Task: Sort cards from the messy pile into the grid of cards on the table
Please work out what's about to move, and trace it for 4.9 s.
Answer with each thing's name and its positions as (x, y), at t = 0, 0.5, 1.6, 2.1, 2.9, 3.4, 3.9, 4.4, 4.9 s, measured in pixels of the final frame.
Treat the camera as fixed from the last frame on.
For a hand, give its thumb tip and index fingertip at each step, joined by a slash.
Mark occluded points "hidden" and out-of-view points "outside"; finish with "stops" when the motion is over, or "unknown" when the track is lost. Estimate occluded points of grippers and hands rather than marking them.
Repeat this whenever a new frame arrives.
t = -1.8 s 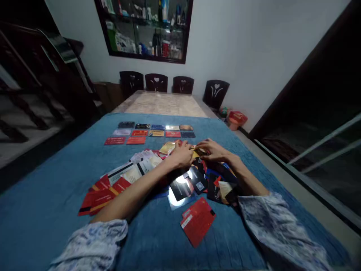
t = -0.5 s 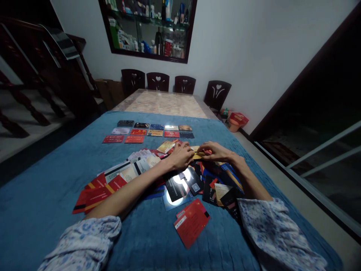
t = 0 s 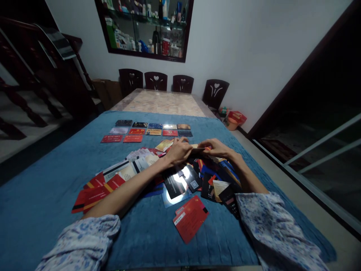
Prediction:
gold card: (196, 150) (195, 149) (195, 146) (190, 148) (194, 148) (191, 147) (189, 147) (189, 146) (189, 143)
left hand: (191, 150)/(191, 154) (188, 147)/(191, 149) (183, 143)/(188, 141) (184, 148)/(187, 146) (181, 152)/(188, 145) (180, 150)/(186, 144) (181, 149)/(186, 142) (182, 151)/(184, 143) (181, 148)/(184, 143)
right hand: (203, 153)/(197, 152) (202, 152)/(198, 152) (196, 141)/(193, 141) (192, 145)/(189, 146) (196, 151)/(191, 143) (197, 151)/(190, 142) (196, 153)/(190, 141) (195, 152)/(192, 142) (196, 150)/(193, 143)

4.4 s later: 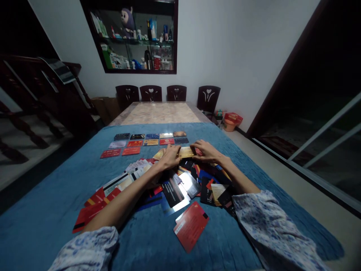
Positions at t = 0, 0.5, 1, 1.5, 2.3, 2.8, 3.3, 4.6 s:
gold card: (186, 152) (186, 149) (182, 140) (181, 133) stops
left hand: (180, 158)/(182, 150) (178, 155)/(181, 150) (175, 146)/(178, 141) (175, 138)/(176, 136) (174, 137)/(175, 137) (174, 137)/(176, 137) (175, 136)/(178, 133) (185, 165)/(198, 159)
right hand: (192, 157)/(189, 149) (194, 156)/(190, 149) (189, 146)/(187, 141) (187, 139)/(185, 134) (187, 136)/(184, 134) (187, 136)/(184, 136) (188, 135)/(183, 131) (200, 152)/(195, 152)

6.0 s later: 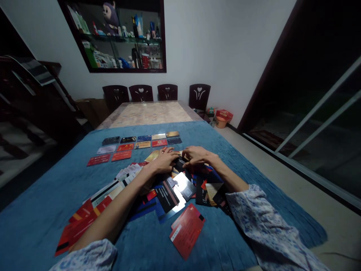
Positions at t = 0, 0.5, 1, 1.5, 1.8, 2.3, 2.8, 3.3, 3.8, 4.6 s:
black card with white lettering: (180, 163) (182, 161) (183, 159) (183, 156) (183, 153) (182, 153) (183, 152) (181, 151) (180, 151) (175, 154)
left hand: (172, 165)/(180, 160) (178, 163)/(181, 159) (178, 162)/(181, 158) (175, 155)/(180, 157) (172, 153)/(177, 152) (172, 154)/(178, 151) (172, 159)/(178, 150) (172, 158)/(176, 148) (173, 159)/(174, 148) (167, 161)/(171, 154)
right hand: (184, 167)/(183, 159) (186, 164)/(184, 157) (192, 161)/(186, 157) (193, 153)/(189, 156) (191, 150)/(188, 153) (191, 152)/(184, 151) (189, 155)/(182, 148) (187, 157)/(182, 147) (187, 157)/(183, 147) (183, 159)/(179, 151)

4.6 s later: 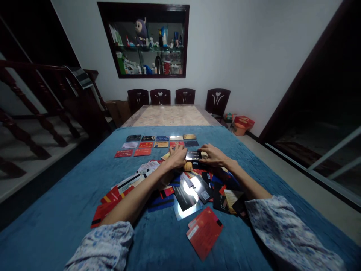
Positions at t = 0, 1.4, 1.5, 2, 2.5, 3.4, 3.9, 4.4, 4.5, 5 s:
black card with white lettering: (192, 155) (160, 153) (157, 152) (145, 147) (136, 142) (133, 138) stops
left hand: (184, 161)/(188, 154) (151, 159)/(156, 154) (148, 158)/(154, 153) (137, 154)/(143, 149) (132, 147)/(136, 144) (129, 142)/(132, 142) (129, 143)/(133, 142) (128, 142)/(134, 136) (127, 143)/(133, 136) (130, 143)/(133, 141)
right hand: (199, 161)/(196, 153) (167, 159)/(167, 153) (165, 158)/(166, 153) (152, 154)/(153, 148) (143, 147)/(145, 142) (139, 142)/(141, 139) (141, 142)/(137, 139) (142, 142)/(136, 136) (143, 142)/(137, 135) (146, 140)/(144, 141)

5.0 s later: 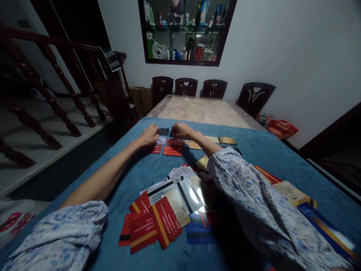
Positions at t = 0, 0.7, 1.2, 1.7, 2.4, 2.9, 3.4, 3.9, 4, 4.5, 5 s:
left hand: (157, 136)/(160, 134) (161, 155)/(162, 156) (156, 164)/(158, 165) (151, 166)/(153, 166) (157, 179)/(156, 178) (159, 183)/(160, 183) (160, 180)/(171, 175) (165, 180)/(173, 175) (166, 179)/(172, 174) (166, 180)/(172, 174) (168, 172)/(172, 171)
right hand: (176, 135)/(172, 135) (174, 162)/(171, 164) (154, 229)/(140, 210) (149, 229)/(138, 208) (181, 178)/(162, 176) (180, 177)/(171, 177) (174, 185)/(176, 175) (180, 173)/(172, 169) (178, 179)/(175, 173) (182, 181)/(177, 174) (182, 176)/(178, 173)

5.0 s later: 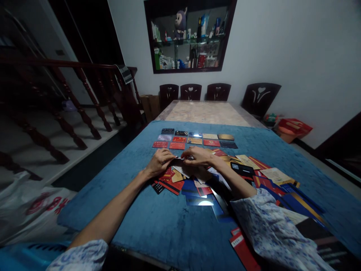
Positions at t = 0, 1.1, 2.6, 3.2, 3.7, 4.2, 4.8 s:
red card: (177, 161) (177, 156) (176, 146) stops
left hand: (173, 159)/(177, 159) (168, 159)/(174, 152) (169, 151)/(174, 143) stops
right hand: (185, 162)/(181, 161) (185, 157)/(178, 150) (183, 151)/(184, 148) (183, 149)/(183, 148) unknown

